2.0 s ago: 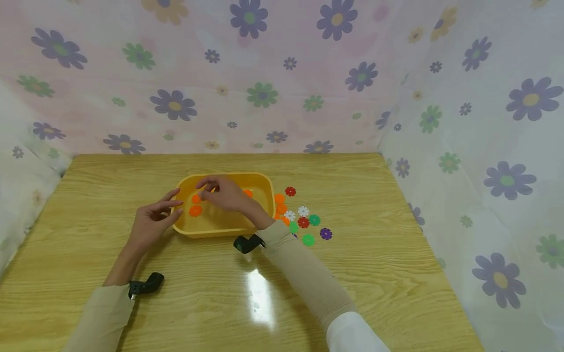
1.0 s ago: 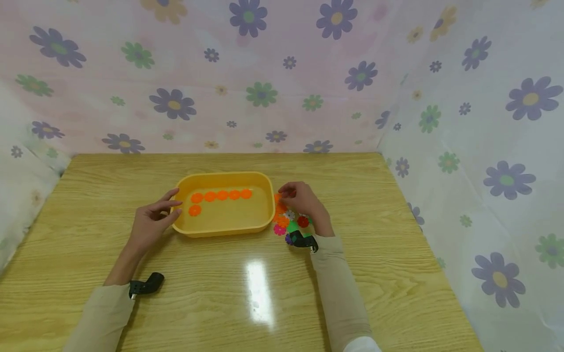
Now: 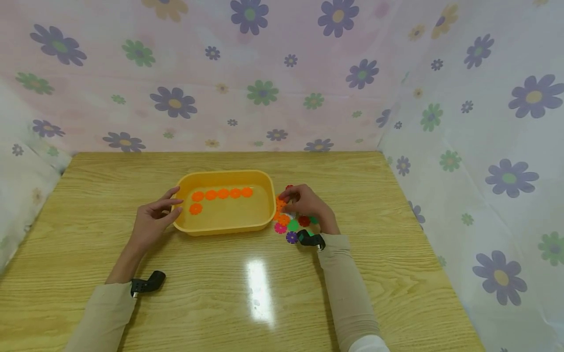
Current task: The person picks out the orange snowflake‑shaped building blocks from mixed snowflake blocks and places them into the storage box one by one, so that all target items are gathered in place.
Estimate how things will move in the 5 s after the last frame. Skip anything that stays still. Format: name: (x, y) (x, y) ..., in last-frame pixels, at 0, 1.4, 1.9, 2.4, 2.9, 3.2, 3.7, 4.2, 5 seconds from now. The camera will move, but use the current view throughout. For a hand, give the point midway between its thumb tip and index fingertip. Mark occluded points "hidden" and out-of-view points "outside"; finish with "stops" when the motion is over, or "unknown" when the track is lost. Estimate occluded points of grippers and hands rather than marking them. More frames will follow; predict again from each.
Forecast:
orange snowflake block: (282, 204) (284, 197) (284, 180) (272, 178) (255, 185) (245, 189) (230, 190) (225, 192) (221, 199)
right hand: (285, 205) (288, 195) (289, 183) (279, 182) (261, 192) (250, 196) (236, 195) (232, 196) (227, 201)

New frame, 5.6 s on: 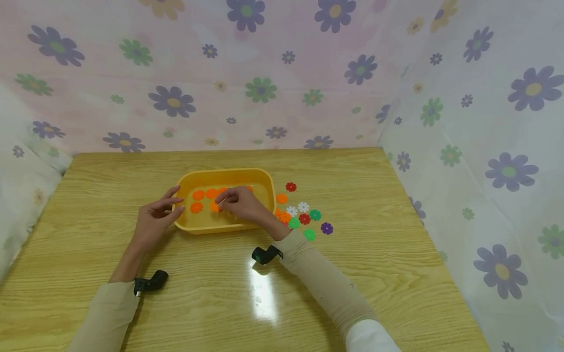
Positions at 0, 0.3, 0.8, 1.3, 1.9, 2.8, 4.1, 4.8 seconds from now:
right hand: (222, 205) (220, 206) (216, 209) (215, 206) (214, 206) (215, 205) (274, 164) (289, 211)

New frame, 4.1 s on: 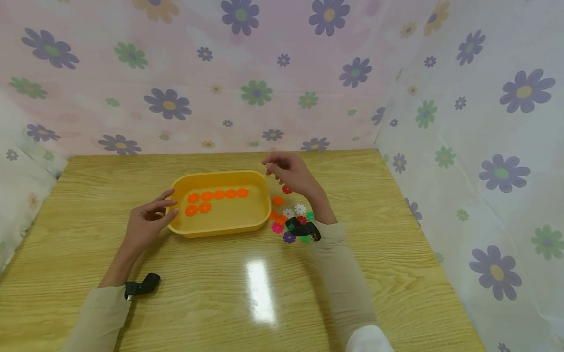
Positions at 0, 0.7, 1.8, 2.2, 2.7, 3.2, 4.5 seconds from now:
orange snowflake block: (281, 219) (281, 219) (278, 218) (278, 217) (277, 216) (278, 208) (260, 188)
right hand: (270, 166) (286, 212) (284, 218) (284, 217) (284, 216) (282, 208) (267, 190)

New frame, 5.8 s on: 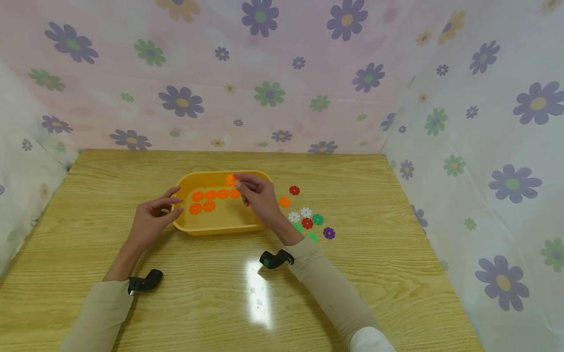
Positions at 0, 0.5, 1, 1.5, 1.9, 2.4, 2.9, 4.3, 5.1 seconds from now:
orange snowflake block: (232, 180) (226, 186) (224, 190) (225, 198) (224, 206) stops
right hand: (239, 182) (232, 187) (228, 191) (229, 198) (228, 205) (228, 205) (228, 205) (289, 199) (290, 203)

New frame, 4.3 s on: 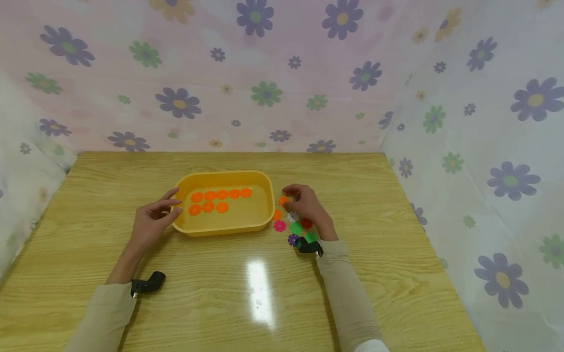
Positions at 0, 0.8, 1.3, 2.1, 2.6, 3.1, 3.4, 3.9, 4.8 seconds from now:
orange snowflake block: (283, 200) (285, 202) (284, 201) (270, 191) (246, 196) (238, 202) (235, 203) (235, 207) (234, 207)
right hand: (287, 198) (289, 203) (290, 201) (276, 187) (248, 197) (241, 202) (240, 201) (239, 205) (238, 208)

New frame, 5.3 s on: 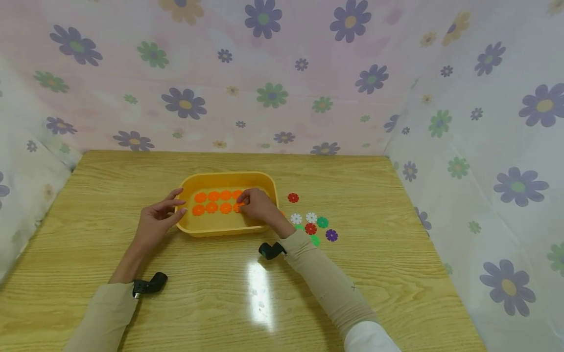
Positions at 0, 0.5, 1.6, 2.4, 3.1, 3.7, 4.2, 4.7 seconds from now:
orange snowflake block: (282, 212) (282, 212) (282, 212) (282, 212) (282, 212) (281, 217) (283, 212) (284, 197)
right hand: (242, 208) (242, 208) (242, 208) (254, 177) (287, 202) (284, 217) (288, 212) (288, 195)

